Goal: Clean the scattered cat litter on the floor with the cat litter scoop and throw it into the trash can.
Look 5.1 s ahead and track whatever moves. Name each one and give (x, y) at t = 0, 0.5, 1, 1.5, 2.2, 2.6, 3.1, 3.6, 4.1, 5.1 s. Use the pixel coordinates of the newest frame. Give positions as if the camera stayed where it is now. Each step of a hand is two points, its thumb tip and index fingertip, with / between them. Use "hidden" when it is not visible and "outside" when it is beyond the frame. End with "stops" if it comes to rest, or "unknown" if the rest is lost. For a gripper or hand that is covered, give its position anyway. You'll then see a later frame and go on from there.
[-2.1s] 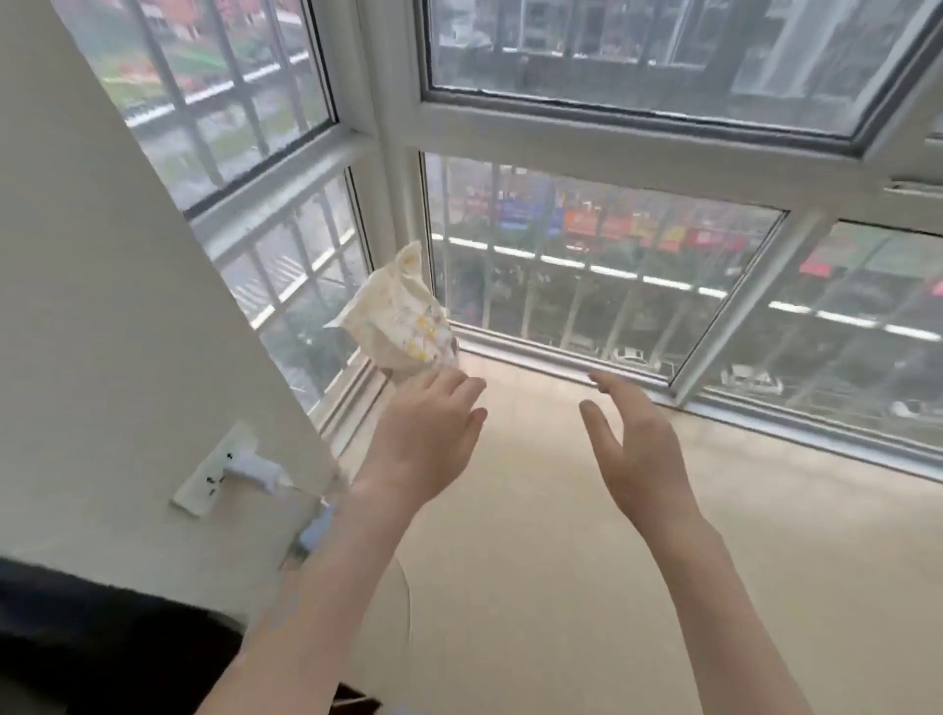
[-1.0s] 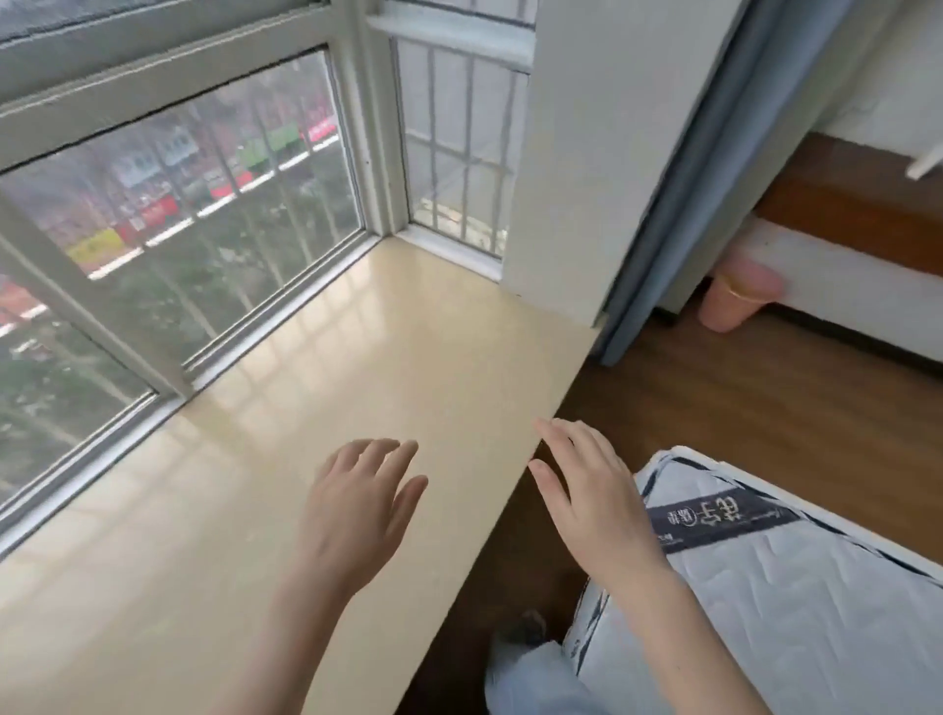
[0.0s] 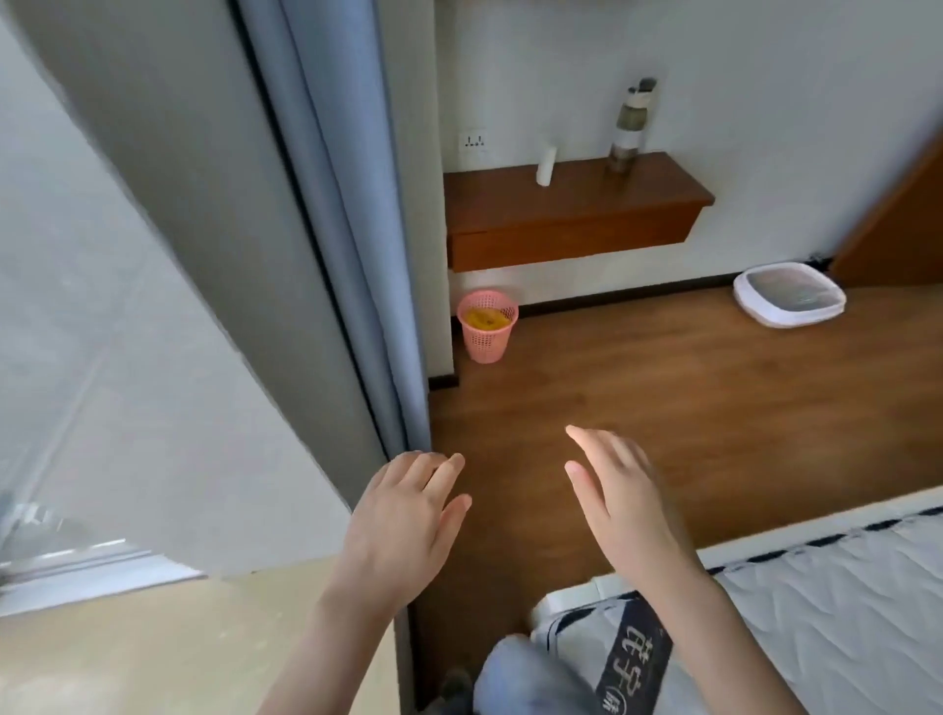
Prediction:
left hand: (463, 495)/(455, 468) (551, 294)/(551, 282) (672, 200)/(668, 204) (810, 150)/(805, 159) outside/(939, 149) outside outside outside (880, 209)/(872, 208) (785, 291)/(782, 290)
right hand: (576, 459)/(569, 425) (625, 291)/(628, 279) (728, 218)/(732, 212) (864, 175)/(872, 175) outside outside outside outside (910, 194)/(897, 194) (817, 299)/(802, 291)

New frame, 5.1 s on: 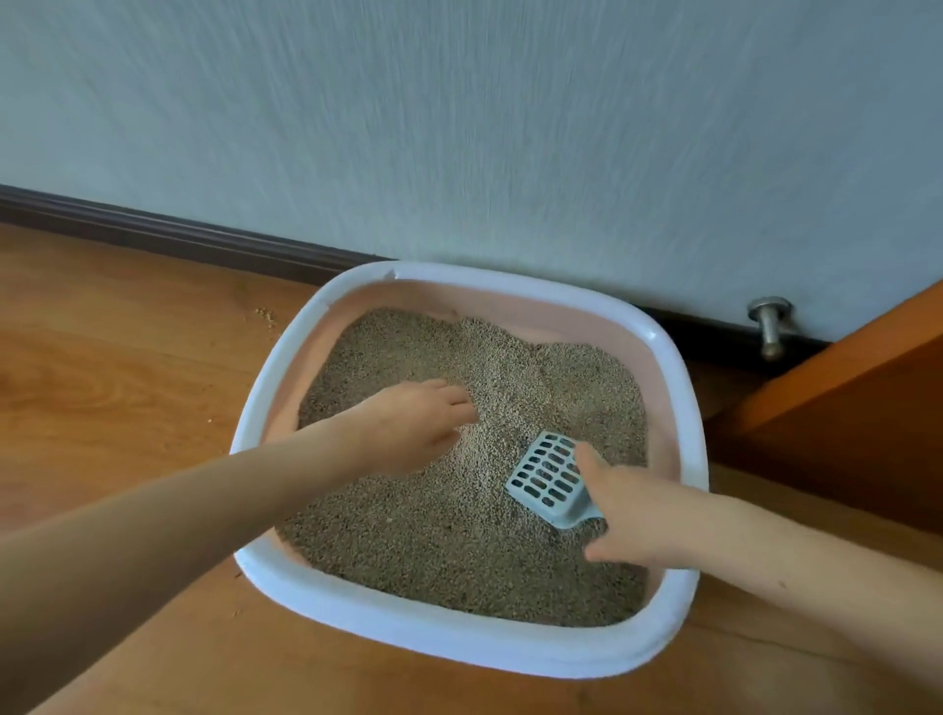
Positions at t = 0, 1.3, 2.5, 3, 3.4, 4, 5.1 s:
light blue slotted litter scoop: (557, 481) (563, 448) (592, 487) (489, 455) (437, 366) (432, 409) (516, 389)
left hand: (465, 426)/(481, 415) (407, 422)/(429, 415) (391, 427)/(409, 427) (370, 428)/(386, 428) (350, 429)/(367, 429) (315, 443)/(340, 439) (352, 432)/(375, 433)
right hand: (584, 544)/(569, 458) (585, 426)/(537, 411) (581, 462)/(548, 454) (491, 425)/(457, 419) (468, 352)/(433, 334) (466, 411)/(446, 387) (505, 363)/(507, 351)

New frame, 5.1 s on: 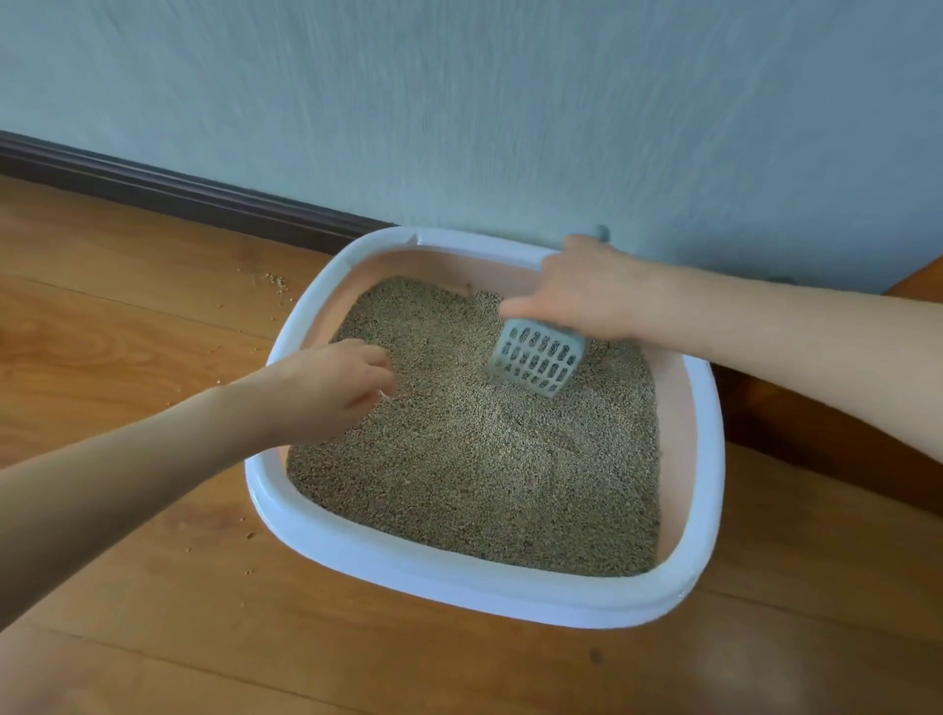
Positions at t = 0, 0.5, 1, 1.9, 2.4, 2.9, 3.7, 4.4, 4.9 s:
light blue slotted litter scoop: (539, 354) (491, 382) (437, 413) (422, 283) outside (192, 236) (156, 290) (168, 279) (165, 412)
left hand: (378, 389)/(398, 393) (375, 384)/(393, 390) (349, 401)/(370, 407) (430, 324)/(448, 331) outside/(26, 263) outside (58, 336)/(84, 329) (51, 375)/(84, 356) (58, 393)/(90, 375)

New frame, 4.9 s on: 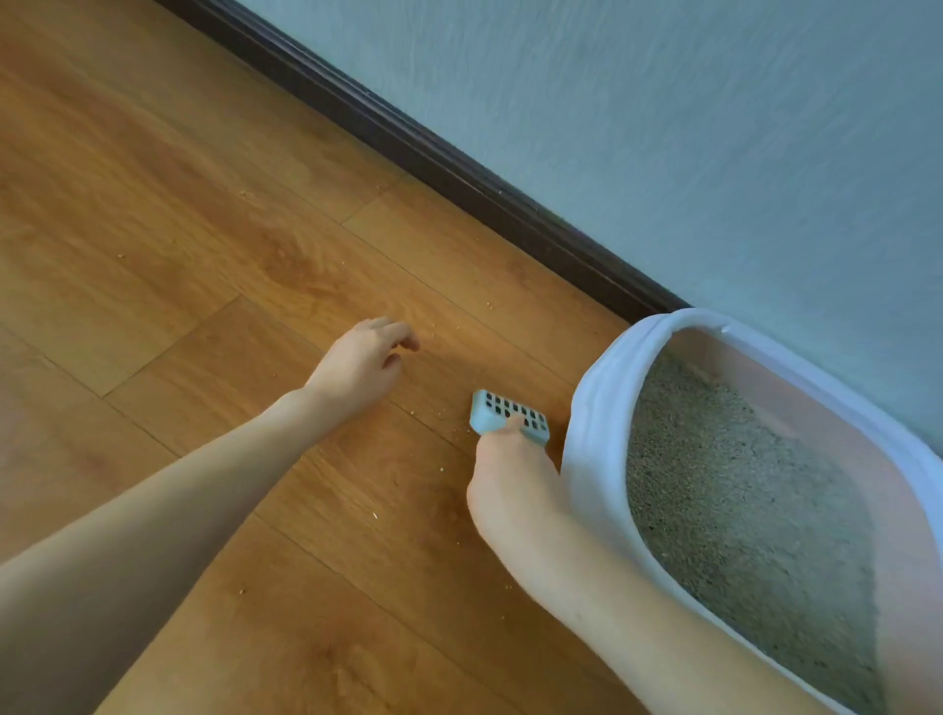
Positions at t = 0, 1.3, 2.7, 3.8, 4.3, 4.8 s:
light blue slotted litter scoop: (508, 417) (423, 325) (441, 477) (444, 392) (517, 546) (502, 420)
left hand: (386, 353)/(412, 346) (271, 333)/(302, 321) (217, 317)/(244, 314) (258, 338)/(284, 336) (339, 354)/(361, 355) (383, 362)/(402, 363)
right hand: (501, 465)/(520, 399) (443, 351)/(440, 297) (482, 501)/(443, 448) (460, 428)/(457, 369) (526, 606)/(540, 524) (479, 469)/(515, 409)

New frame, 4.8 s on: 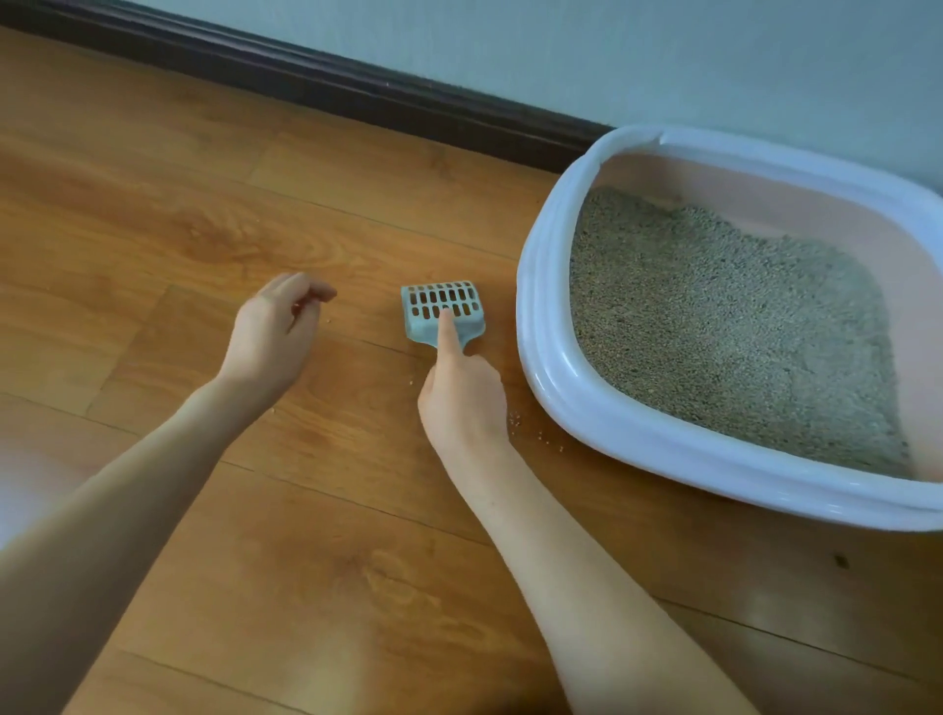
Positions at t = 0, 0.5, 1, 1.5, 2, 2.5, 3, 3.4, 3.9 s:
light blue slotted litter scoop: (443, 314) (499, 452) (519, 444) (456, 396) (505, 476) (578, 514) (648, 544) (718, 564) (486, 438)
left hand: (308, 297)/(330, 293) (339, 313)/(361, 309) (373, 336)/(391, 335) (394, 402)/(404, 367) (324, 438)/(303, 392) (519, 466)/(511, 411) (568, 484)/(583, 470) (566, 498)/(579, 482) (417, 402)/(438, 384)
right hand: (437, 368)/(453, 299) (500, 523)/(527, 443) (510, 541)/(528, 458) (476, 454)/(470, 383) (550, 561)/(525, 480) (632, 603)/(608, 532) (673, 647)/(674, 566) (725, 662)/(740, 590) (503, 516)/(501, 447)

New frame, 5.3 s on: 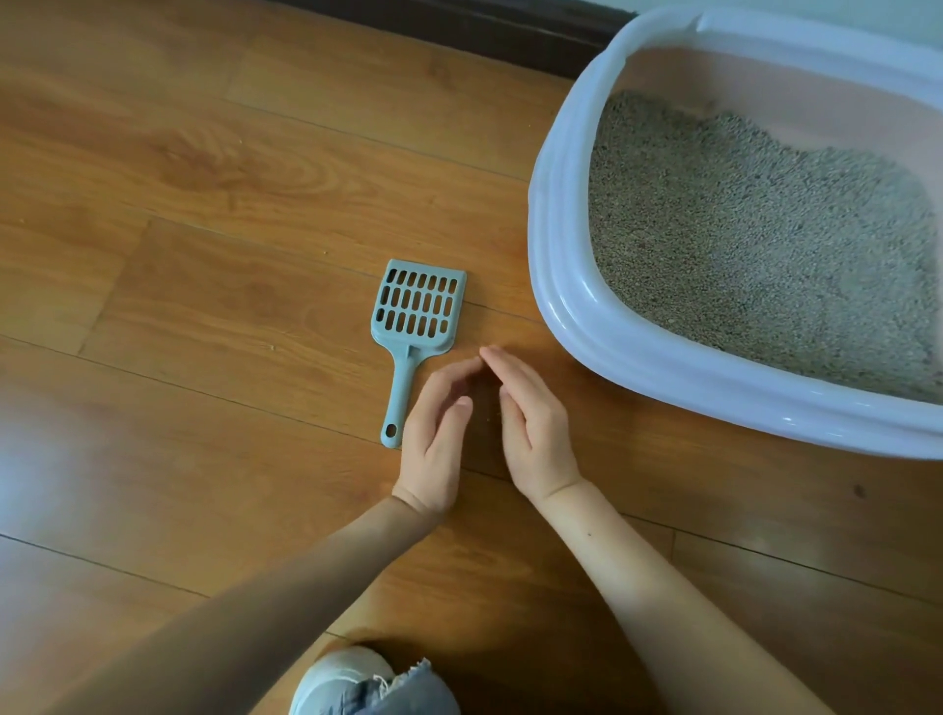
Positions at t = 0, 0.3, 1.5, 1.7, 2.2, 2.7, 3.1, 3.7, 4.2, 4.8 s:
small bunch of cat litter granules: (546, 384) (546, 384) (433, 409) (424, 410) (411, 408) (413, 412) (424, 416) (403, 408) (401, 410) (406, 419)
left hand: (464, 395)/(483, 365) (422, 368)/(464, 353) (429, 361)/(482, 350) (426, 356)/(481, 346) (411, 358)/(465, 348) (408, 356)/(463, 345) (414, 366)/(468, 353) (404, 357)/(457, 345) (402, 360)/(454, 348) (406, 368)/(456, 355)
right hand: (509, 385)/(489, 348) (512, 424)/(540, 361) (486, 396)/(476, 379) (545, 406)/(544, 383) (520, 387)/(517, 364) (488, 394)/(491, 399) (450, 391)/(443, 372) (530, 411)/(523, 394) (484, 407)/(488, 373) (494, 398)/(484, 384)

